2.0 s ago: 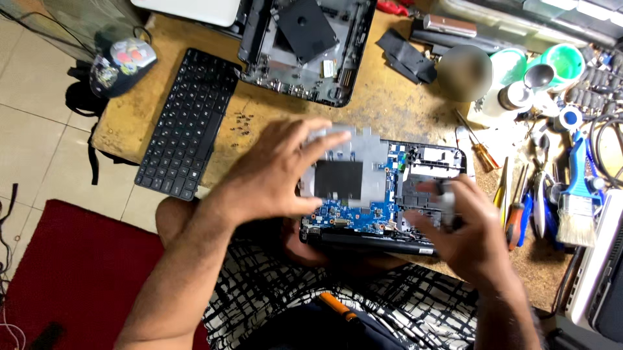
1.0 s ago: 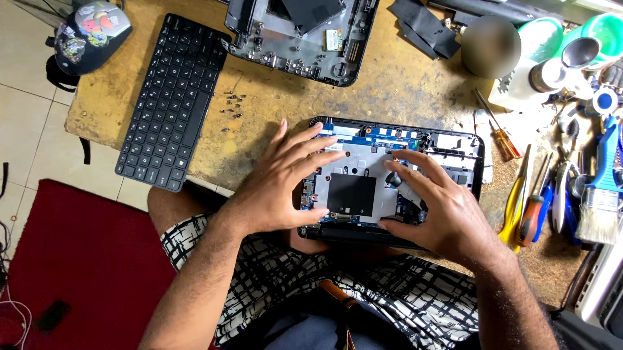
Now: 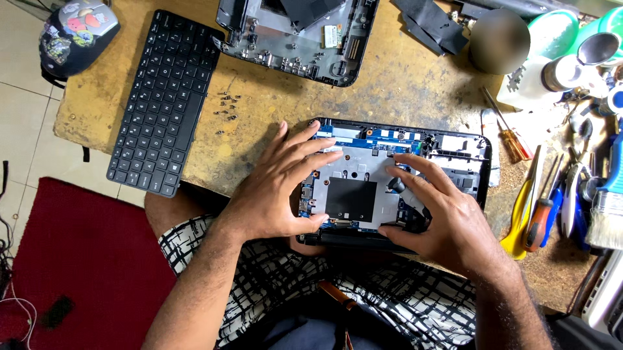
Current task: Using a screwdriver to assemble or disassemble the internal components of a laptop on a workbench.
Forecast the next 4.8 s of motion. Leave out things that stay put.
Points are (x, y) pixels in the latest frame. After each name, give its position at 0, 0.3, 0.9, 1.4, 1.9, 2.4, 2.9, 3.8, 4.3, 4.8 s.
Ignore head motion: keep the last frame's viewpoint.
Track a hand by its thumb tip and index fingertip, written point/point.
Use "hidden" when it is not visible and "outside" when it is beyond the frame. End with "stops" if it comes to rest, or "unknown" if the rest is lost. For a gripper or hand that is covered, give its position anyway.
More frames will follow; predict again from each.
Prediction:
silver metal heat plate with black square: (355, 189) (357, 188) (368, 189) stops
gray and black precision screwdriver: (400, 191) (401, 191) (463, 187) (493, 211) (517, 223) (517, 228) (509, 231) (486, 223) (457, 217) (459, 220)
small wireless card with white label: (331, 36) (331, 36) (331, 36) (333, 32) (399, 123) (471, 223) (467, 228) (450, 218) (428, 222) (428, 224)
left hand: (328, 218)/(340, 153) (329, 216)/(341, 154) (326, 160)/(323, 126) (336, 50)/(336, 21) (427, 154)/(434, 128) (439, 223)/(443, 213) (413, 238)/(407, 229) (429, 237)/(427, 239) (419, 245)/(423, 246) (400, 222)/(408, 215)
right hand: (386, 231)/(387, 168) (386, 231)/(388, 169) (424, 202)/(440, 172) (462, 219)/(472, 195) (477, 226)/(478, 203) (477, 227)/(480, 211) (481, 226)/(478, 207) (461, 225)/(460, 208) (438, 226)/(436, 209) (441, 225)/(436, 219)

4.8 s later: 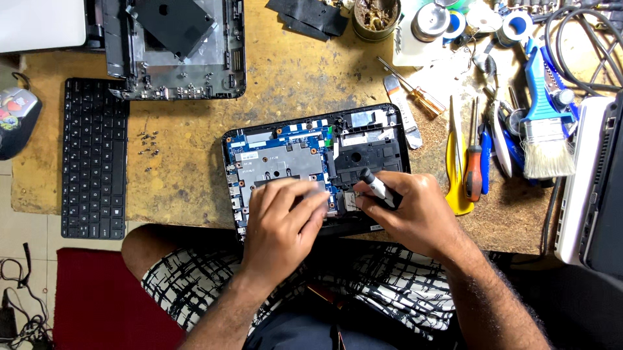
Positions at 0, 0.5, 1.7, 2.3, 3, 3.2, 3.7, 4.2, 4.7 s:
gray and black precision screwdriver: (380, 189) (371, 192) (418, 158) (418, 160) (413, 164) (411, 165) (405, 164) (343, 184) (324, 194)
tiny screw: hidden hidden hidden hidden hidden hidden hidden (275, 196) (255, 209)
left hand: (322, 205)/(327, 197) (322, 206)/(328, 196) (222, 84)/(209, 69) (193, 67)/(192, 64) (206, 66)/(200, 57) (210, 62)/(201, 61) (253, 152)/(259, 165) (270, 204)/(273, 196) (258, 205)/(267, 177)
right hand: (363, 198)/(359, 194) (363, 198)/(362, 198) (459, 141)/(435, 144) (456, 144)/(437, 146) (450, 148)/(431, 149) (448, 149)/(430, 147) (407, 168)/(440, 141) (345, 184)/(379, 173) (316, 204)/(356, 189)

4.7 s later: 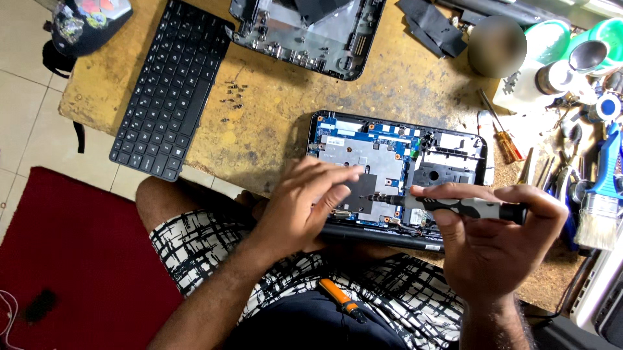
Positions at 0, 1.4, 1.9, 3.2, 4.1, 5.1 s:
gray and black precision screwdriver: (452, 205) (378, 221) (373, 220) (375, 217) (474, 220) (474, 218)
left hand: (345, 193)/(356, 169) (337, 198)/(351, 181) (335, 197)/(339, 194) (336, 196)/(339, 196) (320, 52)/(318, 47) (319, 53)/(317, 49)
right hand: (433, 212)/(500, 211) (381, 234)/(382, 228) (376, 227)/(387, 229) (387, 219)/(378, 211) (474, 232)/(495, 213) (475, 227)/(495, 213)

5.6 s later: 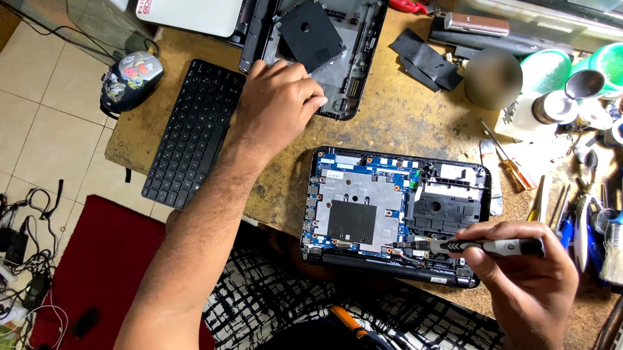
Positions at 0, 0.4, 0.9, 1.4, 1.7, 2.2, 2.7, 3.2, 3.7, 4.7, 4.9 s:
gray and black precision screwdriver: (471, 246) (477, 244) (444, 215) (411, 220) (399, 219) (377, 217) (346, 178) (325, 177) (302, 181) (317, 178) (360, 155)
tiny screw: hidden hidden (350, 201) (330, 201) (322, 199) (310, 200) hidden hidden hidden hidden hidden
left hand: (324, 99)/(317, 96) (321, 89)/(318, 89) (346, 205)/(333, 173) (322, 205)/(315, 182) (313, 201)/(305, 178) (303, 202)/(298, 185) (291, 185)/(318, 173) (291, 182)/(310, 164) (302, 199)/(310, 201) (311, 203)/(321, 204) (313, 204)/(326, 201)
right hand: (471, 253)/(492, 242) (481, 252)/(506, 238) (447, 221)/(503, 216) (409, 231)/(462, 228) (397, 229)/(443, 228) (376, 230)/(403, 228) (341, 190)/(348, 164) (328, 183)/(324, 174) (304, 182)/(307, 173) (311, 181)/(310, 156) (345, 162)/(348, 154)

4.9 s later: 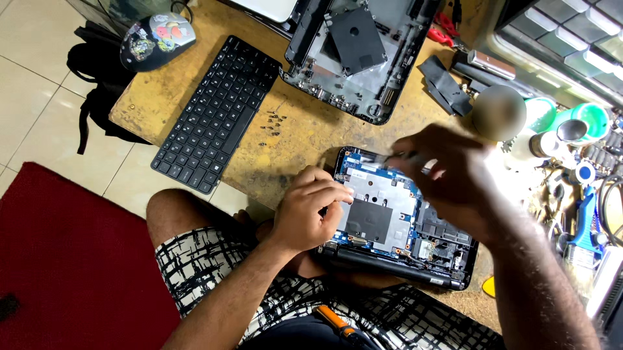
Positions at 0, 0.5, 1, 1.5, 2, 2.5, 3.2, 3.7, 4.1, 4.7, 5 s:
gray and black precision screwdriver: (404, 158) (422, 111) (429, 106) (439, 125) (459, 127) (479, 153) (452, 236) (442, 238) (412, 203) (395, 202) (395, 199)
tiny screw: hidden hidden hidden hidden hidden hidden (379, 213) (366, 224) hidden hidden hidden
left hand: (337, 200)/(350, 198) (330, 189)/(345, 189) (334, 184)/(343, 174) (377, 119)/(373, 106) (366, 96)/(366, 99) (376, 89)/(373, 91) (375, 219)/(376, 210) (363, 225)/(361, 223) (351, 202)/(376, 190) stops
right hand: (390, 163)/(391, 155) (411, 106)/(416, 107) (424, 100)/(429, 102) (450, 120)/(451, 123) (471, 121)/(470, 124) (490, 151)/(493, 149) (448, 237)/(462, 234) (426, 240)/(459, 220) (401, 214)/(413, 192) (391, 208)/(393, 195) (383, 203)/(387, 180)

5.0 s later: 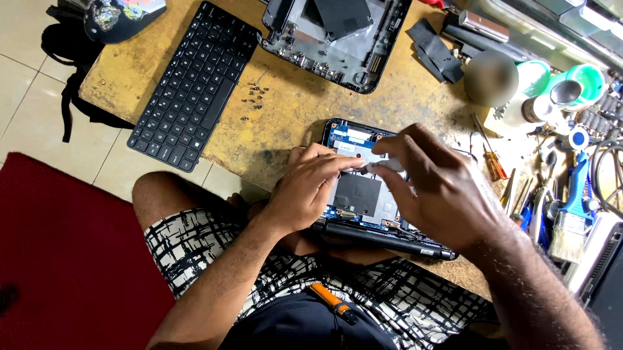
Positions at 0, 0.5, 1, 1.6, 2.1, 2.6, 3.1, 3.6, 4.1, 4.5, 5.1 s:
gray and black precision screwdriver: (385, 166) (380, 166) (367, 167) (376, 168) (363, 173) (363, 171) (367, 169) (363, 167) (370, 168) (361, 171) (366, 170)
left hand: (337, 174)/(362, 162) (336, 175)/(361, 162) (337, 174)/(361, 160) (348, 179)/(367, 157) stops
right hand: (373, 171)/(376, 147) (371, 171)/(369, 144) (366, 173)/(362, 156) (371, 187)/(381, 152) (392, 164)/(368, 166) (402, 171)/(366, 172) (375, 170)/(376, 171) (365, 174)/(382, 168) (370, 185)/(371, 160) (401, 169)/(363, 176) (370, 173)/(398, 180)

